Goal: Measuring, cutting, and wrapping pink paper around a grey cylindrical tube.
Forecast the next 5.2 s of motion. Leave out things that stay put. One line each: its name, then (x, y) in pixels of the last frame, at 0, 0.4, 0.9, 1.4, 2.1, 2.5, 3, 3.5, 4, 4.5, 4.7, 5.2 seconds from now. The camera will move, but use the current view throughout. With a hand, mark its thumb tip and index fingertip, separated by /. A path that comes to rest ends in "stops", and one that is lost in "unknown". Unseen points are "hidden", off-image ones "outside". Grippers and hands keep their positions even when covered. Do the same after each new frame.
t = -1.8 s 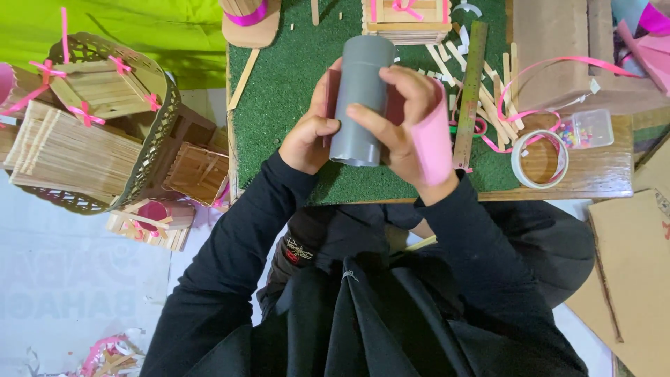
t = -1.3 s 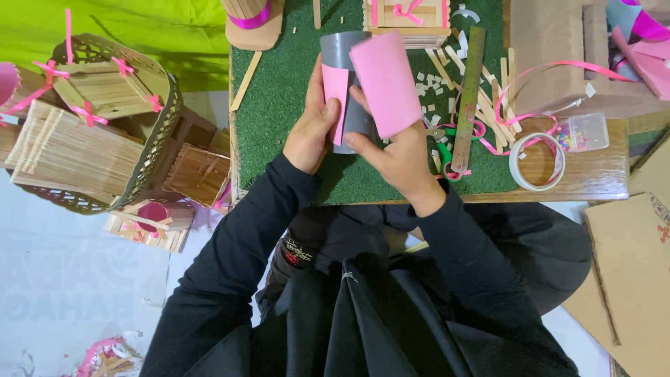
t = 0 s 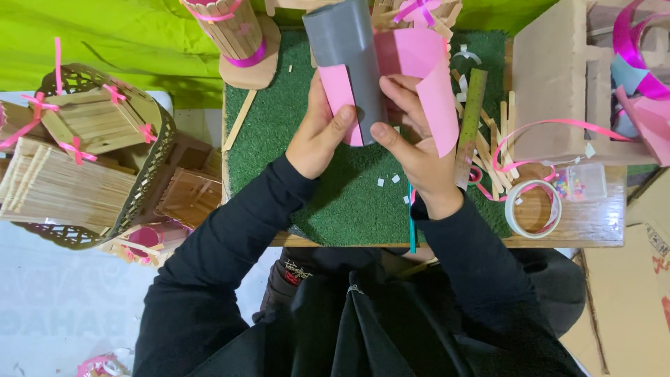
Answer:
grey cylindrical tube: (349, 73) (347, 66) (352, 65) (339, 64) (315, 72) (317, 77) (331, 78) (329, 79) (332, 79) (330, 74) (329, 74) (321, 82)
pink paper sheet: (398, 73) (396, 72) (399, 72) (391, 74) (379, 97) (372, 110) (373, 109) (376, 99) (377, 100) (374, 95) (372, 96) (367, 101)
left hand: (351, 108)/(337, 56) (349, 109)/(345, 67) (352, 107)/(344, 64) (333, 93)/(337, 65) (342, 113)/(314, 67) (353, 112)/(322, 75) (349, 112)/(316, 63) (346, 119)/(315, 64) (349, 115)/(315, 63) (346, 109)/(325, 67) (347, 109)/(320, 67) (347, 117)/(306, 67)
right hand: (372, 130)/(384, 83) (369, 129)/(384, 92) (359, 142)/(385, 72) (376, 122)/(377, 102) (442, 122)/(432, 119) (433, 128)/(422, 120) (426, 118)/(415, 98) (436, 100)/(419, 82) (435, 106)/(421, 84) (436, 105)/(424, 82) (418, 114)/(425, 78) (413, 115)/(406, 89)

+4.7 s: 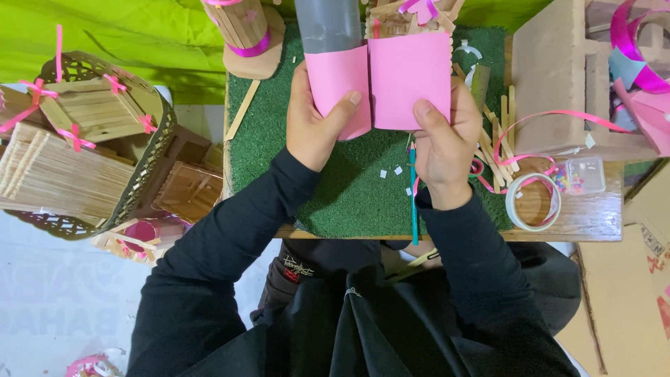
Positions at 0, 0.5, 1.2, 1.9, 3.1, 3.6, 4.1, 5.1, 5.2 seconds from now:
grey cylindrical tube: (335, 63) (328, 69) (331, 69) (329, 70) (348, 80) (345, 80) (342, 83) stops
pink paper sheet: (378, 85) (374, 89) (375, 90) (373, 91) (387, 93) (379, 97) (369, 96) stops
green-handled scissors: hidden hidden hidden hidden (445, 175) (445, 175) (445, 175) (458, 191) (462, 190)
metal ruler: (478, 94) (478, 94) (478, 94) (478, 94) (478, 94) (478, 94) (483, 129) (494, 137) (494, 137)
left hand: (352, 98)/(327, 55) (353, 105)/(313, 54) (355, 104)/(315, 55) (356, 104)/(313, 53) (354, 117)/(360, 79) (356, 114)/(349, 80) stops
right hand: (423, 103)/(431, 67) (419, 103)/(413, 78) (419, 102)/(415, 71) (416, 105)/(412, 84) (435, 90)/(470, 51) (419, 127)/(464, 72) (458, 208)/(466, 187) (475, 203)/(467, 173) (479, 206)/(472, 173)

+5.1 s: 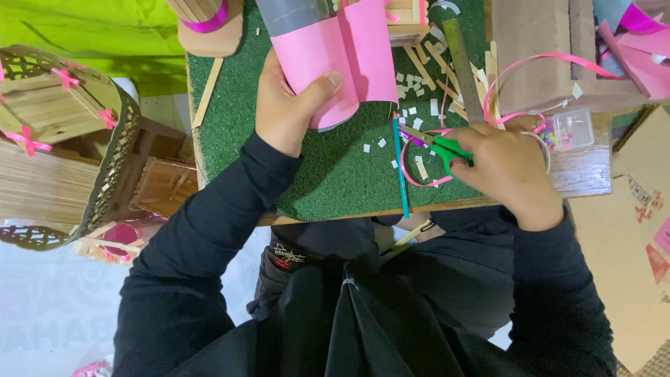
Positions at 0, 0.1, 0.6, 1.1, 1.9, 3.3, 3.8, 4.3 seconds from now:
grey cylindrical tube: (309, 50) (308, 51) (325, 63) (341, 67) (331, 60) (336, 64) stops
pink paper sheet: (338, 63) (338, 63) (350, 79) (363, 92) (372, 73) (376, 81) stops
green-handled scissors: (440, 146) (443, 143) hidden (506, 66) (429, 170) (408, 136) (413, 136) (418, 142)
left hand: (330, 81)/(311, 39) (329, 80)/(312, 39) (345, 95)/(328, 47) (339, 115)/(360, 68) (344, 86)/(339, 66) (351, 90)/(346, 73) stops
right hand: (462, 162)/(452, 132) (467, 165)/(457, 132) (407, 217)/(427, 127) (445, 119)/(445, 64) (406, 214)/(410, 185) (396, 186)/(393, 166) stops

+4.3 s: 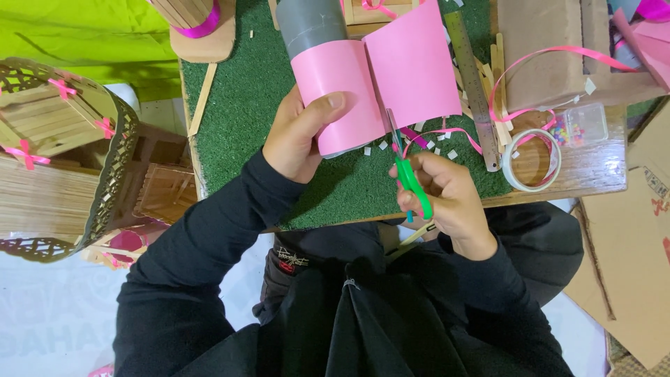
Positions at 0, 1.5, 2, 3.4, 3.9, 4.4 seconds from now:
grey cylindrical tube: (330, 71) (338, 78) (342, 84) (350, 93) (353, 94) (357, 99)
pink paper sheet: (375, 86) (383, 92) (386, 100) (391, 109) (395, 108) (385, 115)
green-handled scissors: (403, 165) (403, 160) (402, 155) (404, 136) (406, 131) (411, 141)
left hand: (339, 97)/(340, 77) (348, 107)/(347, 83) (356, 113)/(351, 85) (366, 129)/(359, 89) (370, 129)/(363, 88) (373, 131)/(369, 92)
right hand: (397, 193)/(395, 174) (391, 193)/(396, 170) (387, 185)/(393, 160) (385, 164)/(402, 168) (386, 164)/(400, 160) (385, 164)/(405, 153)

